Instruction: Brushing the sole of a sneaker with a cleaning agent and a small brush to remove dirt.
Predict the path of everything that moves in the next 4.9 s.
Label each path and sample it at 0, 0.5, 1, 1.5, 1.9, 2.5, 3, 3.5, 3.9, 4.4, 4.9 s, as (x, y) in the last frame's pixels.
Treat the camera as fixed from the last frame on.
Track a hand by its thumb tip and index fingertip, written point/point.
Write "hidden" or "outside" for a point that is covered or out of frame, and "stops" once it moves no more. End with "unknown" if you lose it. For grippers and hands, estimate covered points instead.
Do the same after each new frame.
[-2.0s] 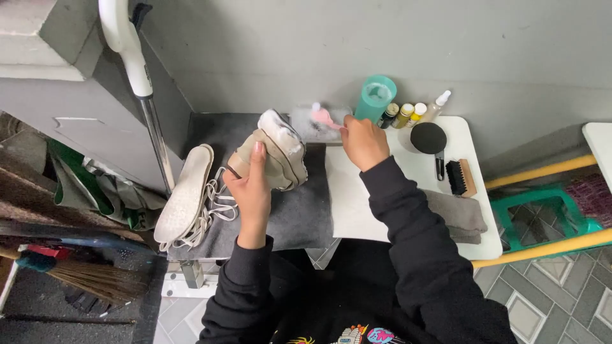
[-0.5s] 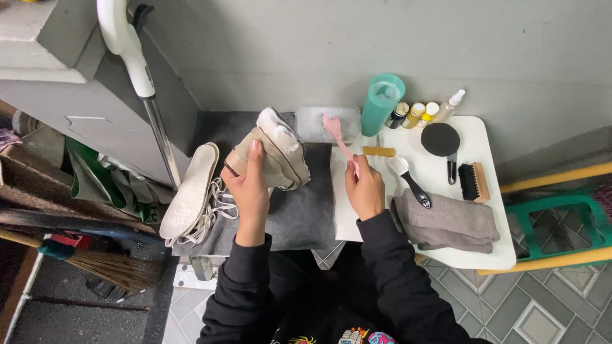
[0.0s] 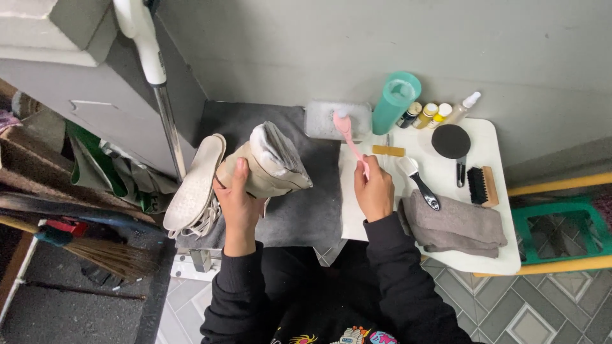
beige sneaker: (268, 162) (259, 159) (269, 154) (295, 134) (290, 130) stops
pink long-handled brush: (354, 147) (355, 145) (356, 149) (354, 137) (329, 141) (326, 144) (330, 151) (328, 175) (326, 152) (331, 146) (335, 174)
left hand: (240, 157)/(244, 160) (232, 148)/(234, 153) (244, 140)/(245, 147) (273, 110)/(276, 115) (272, 94)/(276, 104) (276, 89)/(263, 108) (273, 90)/(276, 103) (272, 92)/(271, 104) (279, 89)/(264, 105) (278, 95)/(264, 110) (278, 92)/(266, 110)
right hand: (360, 164)/(363, 163) (363, 164)/(365, 163) (363, 166)/(366, 164) (372, 164)/(369, 152) (343, 170)/(342, 162) (337, 171)/(336, 161) (340, 176)/(339, 171) (337, 197)/(336, 191) (336, 180)/(335, 171) (342, 175)/(342, 167) (343, 197)/(343, 192)

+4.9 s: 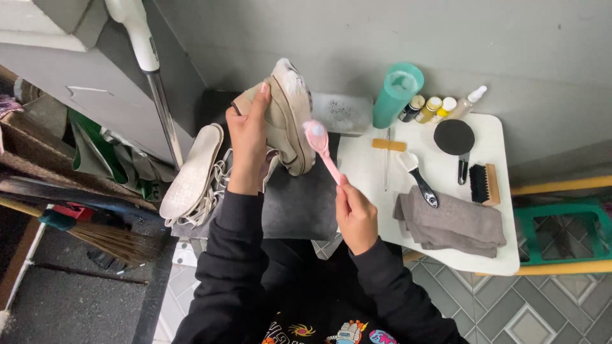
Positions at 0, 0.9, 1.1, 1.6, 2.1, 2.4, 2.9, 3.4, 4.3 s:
beige sneaker: (282, 119) (292, 124) (299, 130) (285, 116) (277, 116) (274, 115) (270, 115) (266, 116) (246, 153)
pink long-handled brush: (330, 165) (331, 122) (327, 102) (328, 149) (319, 145) (328, 177) (327, 181) (327, 185) (314, 187)
left hand: (270, 80)/(259, 98) (286, 95)/(288, 108) (297, 104)/(301, 115) (272, 80)/(263, 98) (253, 84)/(248, 99) (248, 82)/(237, 98) (244, 80)/(235, 96) (235, 83)/(241, 93) (195, 143)/(214, 136)
right hand: (337, 190)/(338, 185) (344, 154)/(344, 143) (342, 131)/(343, 119) (339, 177)/(339, 174) (326, 168)/(327, 165) (337, 200)/(336, 194) (336, 203)/(335, 200) (339, 208)/(338, 204) (328, 211)/(326, 210)

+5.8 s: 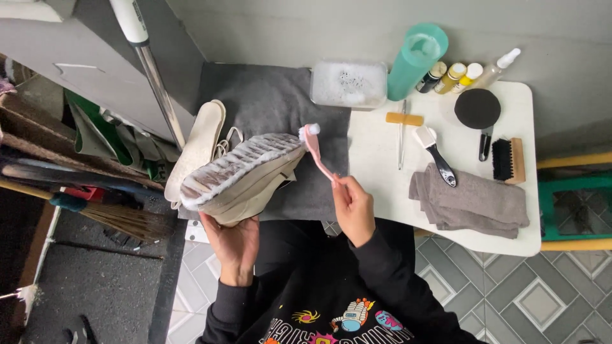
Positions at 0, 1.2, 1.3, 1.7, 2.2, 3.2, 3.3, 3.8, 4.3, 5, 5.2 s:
beige sneaker: (244, 177) (246, 176) (246, 176) (245, 176) (248, 178) (258, 172) stops
pink long-handled brush: (321, 164) (320, 164) (313, 170) (314, 173) (317, 170) (319, 152) (315, 160) (321, 156) (308, 170) (282, 189) (323, 156)
left hand: (197, 207)/(213, 182) (200, 204)/(219, 179) (202, 204)/(221, 179) (196, 201)/(214, 176) (201, 196)/(217, 171) (205, 195)/(227, 173) (204, 195)/(226, 172) (206, 197)/(230, 177) (203, 196)/(227, 175) stops
right hand: (337, 186)/(334, 187) (336, 188)/(334, 189) (330, 197)/(328, 196) (336, 196)/(336, 198) (342, 188)/(341, 188) (340, 167)/(340, 166) (338, 175)/(338, 178) (342, 171)/(340, 172) (337, 183)/(338, 187) (316, 208)/(317, 212) (343, 170)/(345, 172)

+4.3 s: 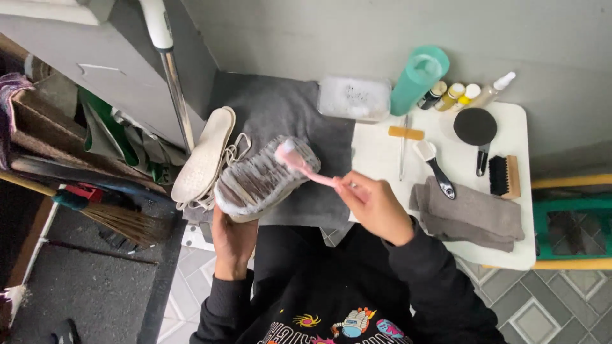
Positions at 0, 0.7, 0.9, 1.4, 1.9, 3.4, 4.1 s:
pink long-handled brush: (314, 176) (289, 192) (328, 163) (318, 165) (310, 175) (344, 126) (359, 133)
right hand: (341, 189)/(342, 193) (321, 212)/(322, 216) (347, 177)/(349, 179) (335, 179)/(338, 182) (331, 191)/(332, 193) (357, 146)/(351, 143) (365, 157)/(367, 149)

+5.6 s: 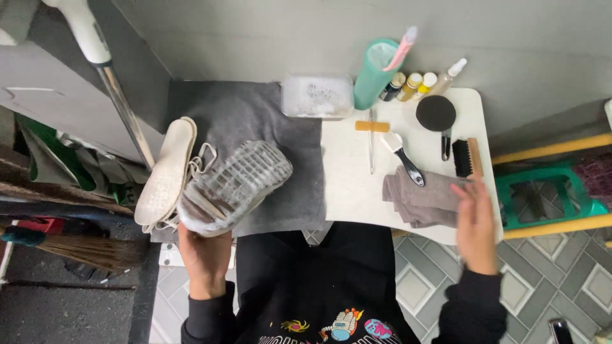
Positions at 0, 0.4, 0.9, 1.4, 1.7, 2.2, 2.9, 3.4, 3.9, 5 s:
beige sneaker: (234, 186) (237, 185) (234, 184) (235, 177) (237, 169) (236, 164) (239, 169) (237, 174) (226, 177) (239, 180)
clear toothbrush: (371, 140) (371, 140) (371, 140) (371, 140) (371, 140) (371, 140) (371, 140) (371, 140) (384, 146) (298, 169)
left hand: (188, 212)/(198, 187) (182, 207)/(199, 188) (180, 201)/(197, 178) (180, 193)/(199, 166) (180, 178)/(194, 154) (179, 181)/(190, 161) (203, 187)/(207, 161) (209, 202)/(211, 172) (207, 199)/(204, 175) (233, 206)/(228, 184)
right hand: (467, 199)/(475, 176) (445, 209)/(471, 192) (446, 204)/(477, 194) (460, 219)/(474, 214) (358, 256)/(397, 242) (358, 228)/(369, 218) (367, 229)/(384, 227) (376, 169)/(383, 163) (386, 163)/(387, 161) (300, 185)/(298, 174)

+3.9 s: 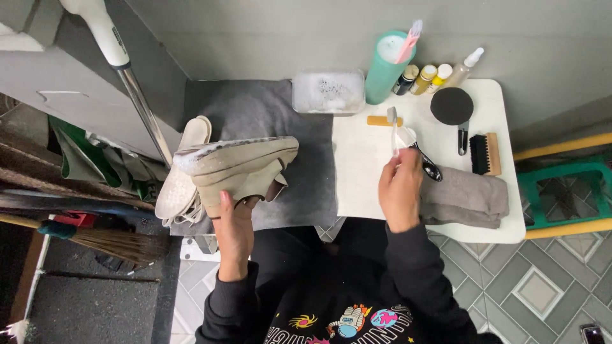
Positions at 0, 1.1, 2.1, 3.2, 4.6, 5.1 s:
beige sneaker: (237, 171) (249, 174) (258, 173) (251, 173) (250, 173) (256, 175)
clear toothbrush: (395, 140) (308, 164) (305, 163) (310, 169) (318, 161) (308, 162)
left hand: (219, 193)/(217, 169) (244, 200)/(240, 178) (264, 195)/(261, 171) (246, 195)/(244, 173) (248, 197)/(247, 173) (261, 198)/(259, 175)
right hand: (398, 158)/(398, 156) (311, 180)/(309, 169) (308, 191)/(307, 166) (311, 177)/(303, 166) (324, 177)/(318, 164) (311, 181)/(303, 162)

